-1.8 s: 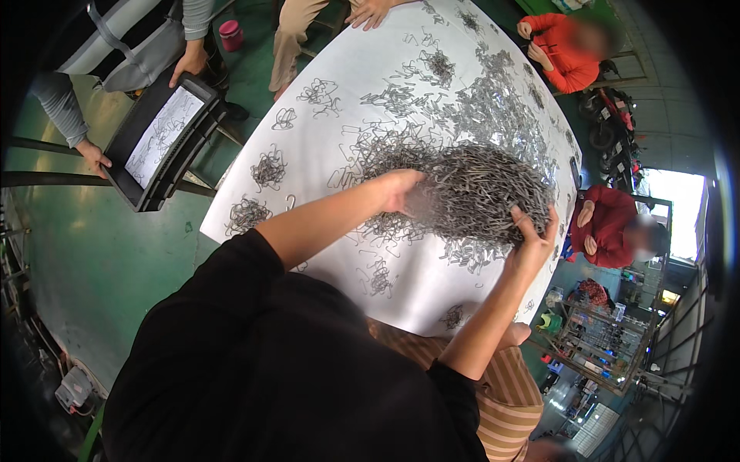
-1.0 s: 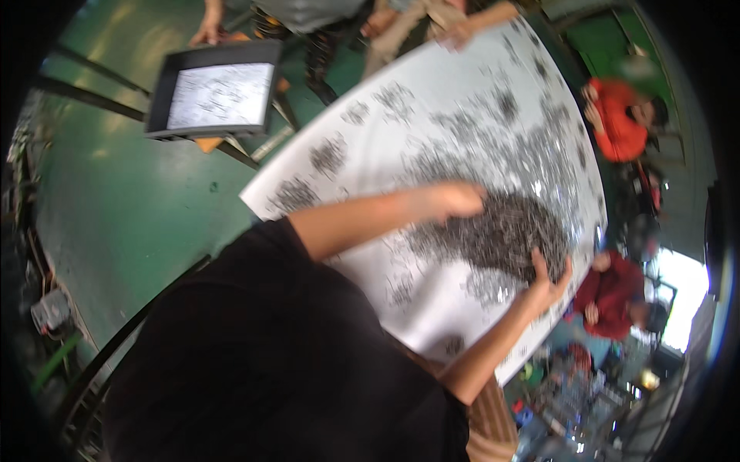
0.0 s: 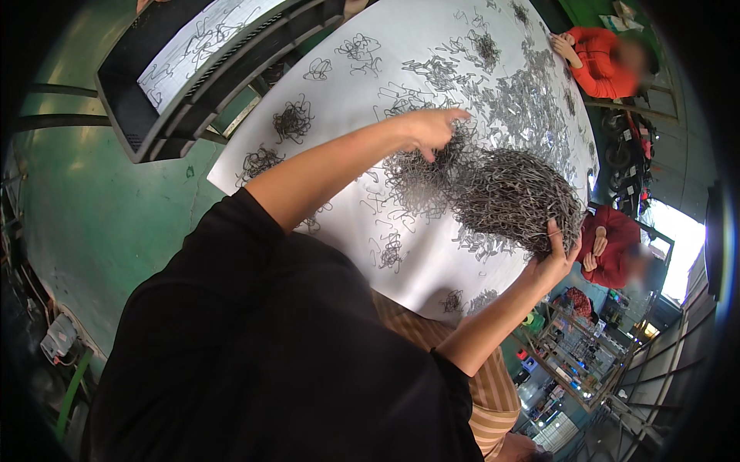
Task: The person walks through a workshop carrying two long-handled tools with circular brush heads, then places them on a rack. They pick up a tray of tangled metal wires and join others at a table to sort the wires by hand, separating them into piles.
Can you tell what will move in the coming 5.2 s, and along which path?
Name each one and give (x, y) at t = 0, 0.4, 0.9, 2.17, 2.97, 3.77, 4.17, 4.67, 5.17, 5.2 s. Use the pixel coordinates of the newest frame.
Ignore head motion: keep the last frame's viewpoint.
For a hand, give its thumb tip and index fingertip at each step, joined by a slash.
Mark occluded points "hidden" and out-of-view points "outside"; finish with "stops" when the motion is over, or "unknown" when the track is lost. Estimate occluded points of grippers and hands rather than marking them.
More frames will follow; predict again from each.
large tangled bundle of metal wire hooks: (517, 200) (539, 217) (542, 218) hidden (133, 214) (257, 331) (254, 399) (279, 398) (316, 390) (318, 390)
black plastic tray with white liner: (208, 58) (208, 58) (255, 106) (283, 184) (264, 177) (265, 340) (265, 401) (281, 396) (319, 392) (320, 391)
left hand: (442, 141)/(461, 116) (444, 141)/(468, 136) outside (392, 105)/(390, 101) (399, 93)/(421, 104) (385, 390)/(405, 399) (329, 401)/(355, 403) (327, 401)/(343, 388) (311, 271)/(313, 265) (308, 265)/(310, 259)
right hand: (550, 223)/(575, 222) (578, 255)/(596, 248) (584, 264)/(600, 261) unknown

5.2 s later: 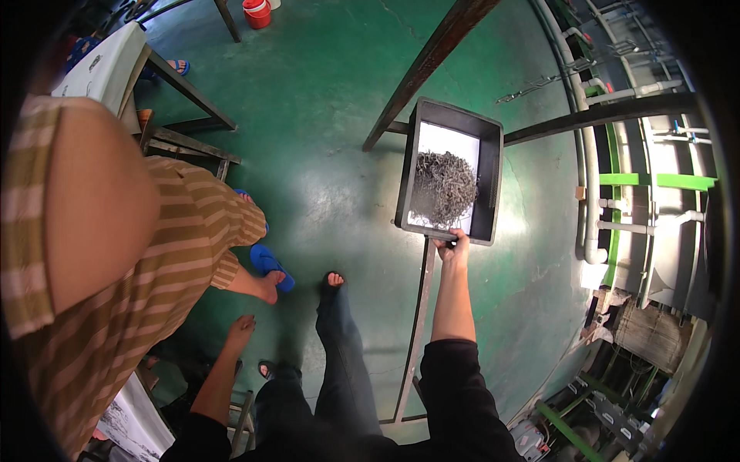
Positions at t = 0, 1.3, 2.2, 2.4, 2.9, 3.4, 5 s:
large tangled bundle of metal wire hooks: (444, 187) (443, 168) (459, 165) (454, 161) (446, 163) (446, 162) hidden
black plastic tray with white liner: (450, 174) (449, 156) (461, 153) (459, 152) (455, 154) (455, 155) hidden
left hand: (255, 321)/(254, 314) (266, 342)/(267, 335) (277, 333)/(279, 328) (276, 338)/(278, 332) (282, 339)/(283, 335) (283, 342)/(283, 336) unknown
right hand: (452, 230)/(450, 230) (450, 203)/(442, 202) (455, 201)/(452, 202) (445, 192)/(444, 194) (433, 192)/(430, 195) (438, 192)/(433, 196) (106, 425)/(108, 418)

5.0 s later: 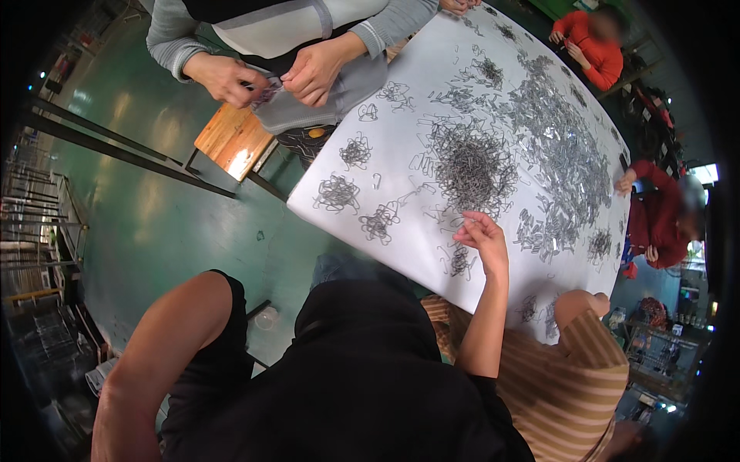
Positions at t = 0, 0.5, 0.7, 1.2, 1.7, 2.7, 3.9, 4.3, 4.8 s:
small bunch of metal clips: (461, 222) (497, 233) (474, 230) (476, 182) (484, 253) (488, 257) (405, 195) (422, 184) (395, 185)
right hand: (467, 220)/(463, 216) (502, 233)/(499, 229) (485, 229)/(479, 227) (480, 186)/(479, 180) (484, 256)/(485, 253) (488, 260)/(488, 263) (411, 203)/(410, 196) (420, 192)/(422, 185) (398, 187)/(402, 184)

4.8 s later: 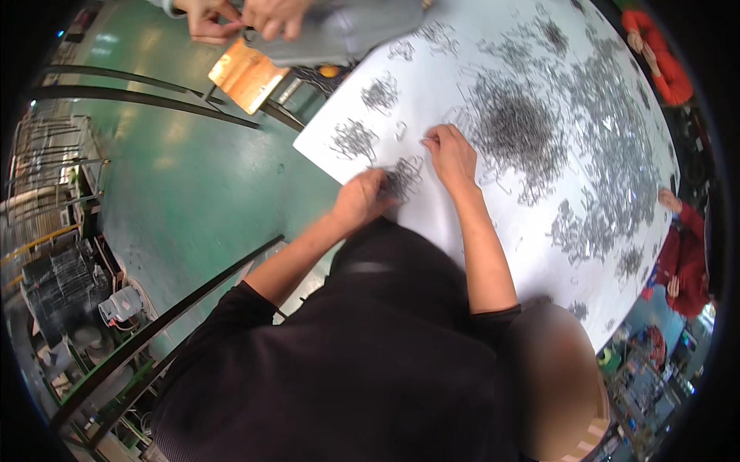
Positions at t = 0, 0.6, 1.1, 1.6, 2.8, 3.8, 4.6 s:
small bunch of metal clips: (424, 139) (527, 205) (505, 241) (515, 247) (509, 211) (523, 224) (558, 269)
left hand: (393, 202)/(382, 187) (391, 196)/(390, 187) (468, 197)/(468, 192) (483, 165)/(486, 160) (475, 194)/(482, 182) (515, 229)/(530, 183) (553, 238)/(574, 225)
right hand: (427, 142)/(433, 140) (526, 207)/(530, 203) (506, 248)/(508, 244) (516, 249)/(519, 251) (512, 215)/(507, 215) (530, 229)/(527, 224) (562, 275)/(560, 272)

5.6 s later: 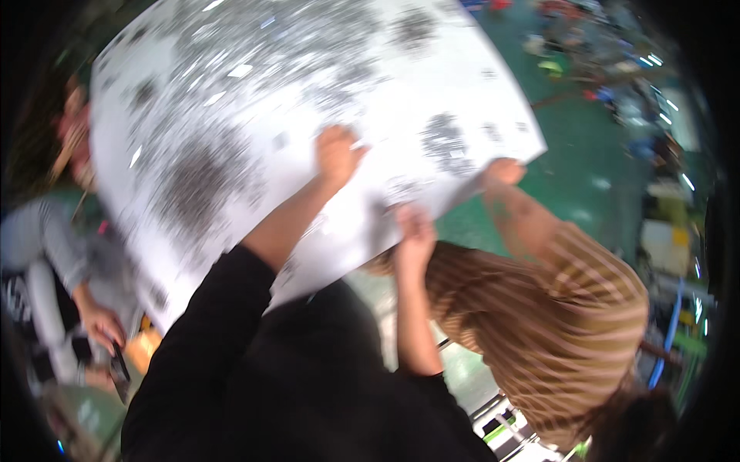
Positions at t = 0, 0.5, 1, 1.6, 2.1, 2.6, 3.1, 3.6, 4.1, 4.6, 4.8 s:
small bunch of metal clips: (393, 209) (370, 223) (315, 214) (258, 165) (270, 163) (224, 299) (251, 307) (283, 285) (367, 322) (355, 346) (348, 348)
left hand: (360, 150)/(353, 143) (363, 177)/(363, 168) (306, 209)/(308, 201) (198, 242)/(193, 236) (199, 274)/(196, 269) (224, 306)/(219, 298) (247, 316)/(234, 303) (207, 301)/(197, 284) (303, 202)/(303, 196) (302, 201)/(300, 193) (298, 204)/(294, 198)
right hand: (401, 210)/(401, 209) (371, 226)/(371, 225) (322, 219)/(325, 217) (267, 165)/(264, 164) (275, 173)/(274, 167) (230, 303)/(235, 294) (261, 305)/(264, 299) (295, 283)/(297, 282) (375, 324)/(379, 324) (363, 348)/(368, 348) (355, 351)/(360, 351)

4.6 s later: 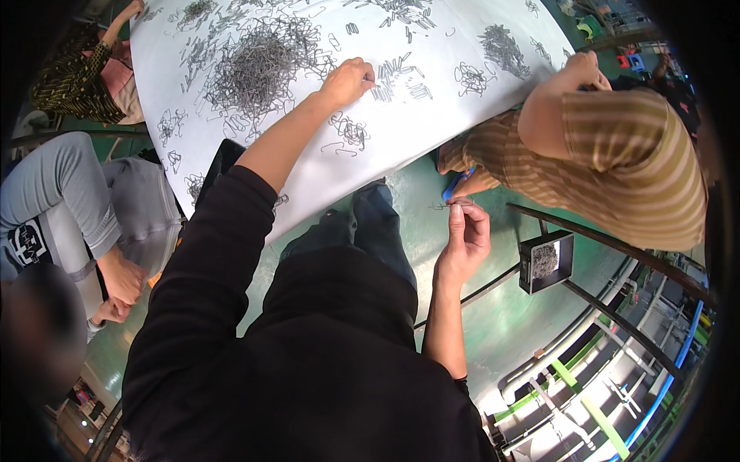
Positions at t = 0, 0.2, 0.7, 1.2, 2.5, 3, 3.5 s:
small bunch of metal clips: (445, 206) (436, 210) (399, 214) (395, 224) hidden hidden hidden
small flat metal clip: (375, 83) (370, 79) (391, 170) (402, 216) hidden hidden hidden
left hand: (371, 84)/(369, 78) (369, 85)/(364, 80) (387, 178)/(392, 167) (393, 223)/(398, 214) (361, 227)/(356, 218) (338, 251)/(334, 243) (333, 260)/(327, 252)
right hand: (454, 209)/(460, 207) (445, 214)/(451, 213) (407, 213)/(412, 214) (393, 228)/(399, 227) (307, 90)/(312, 86) (323, 81)/(321, 83) (248, 195)/(249, 191)

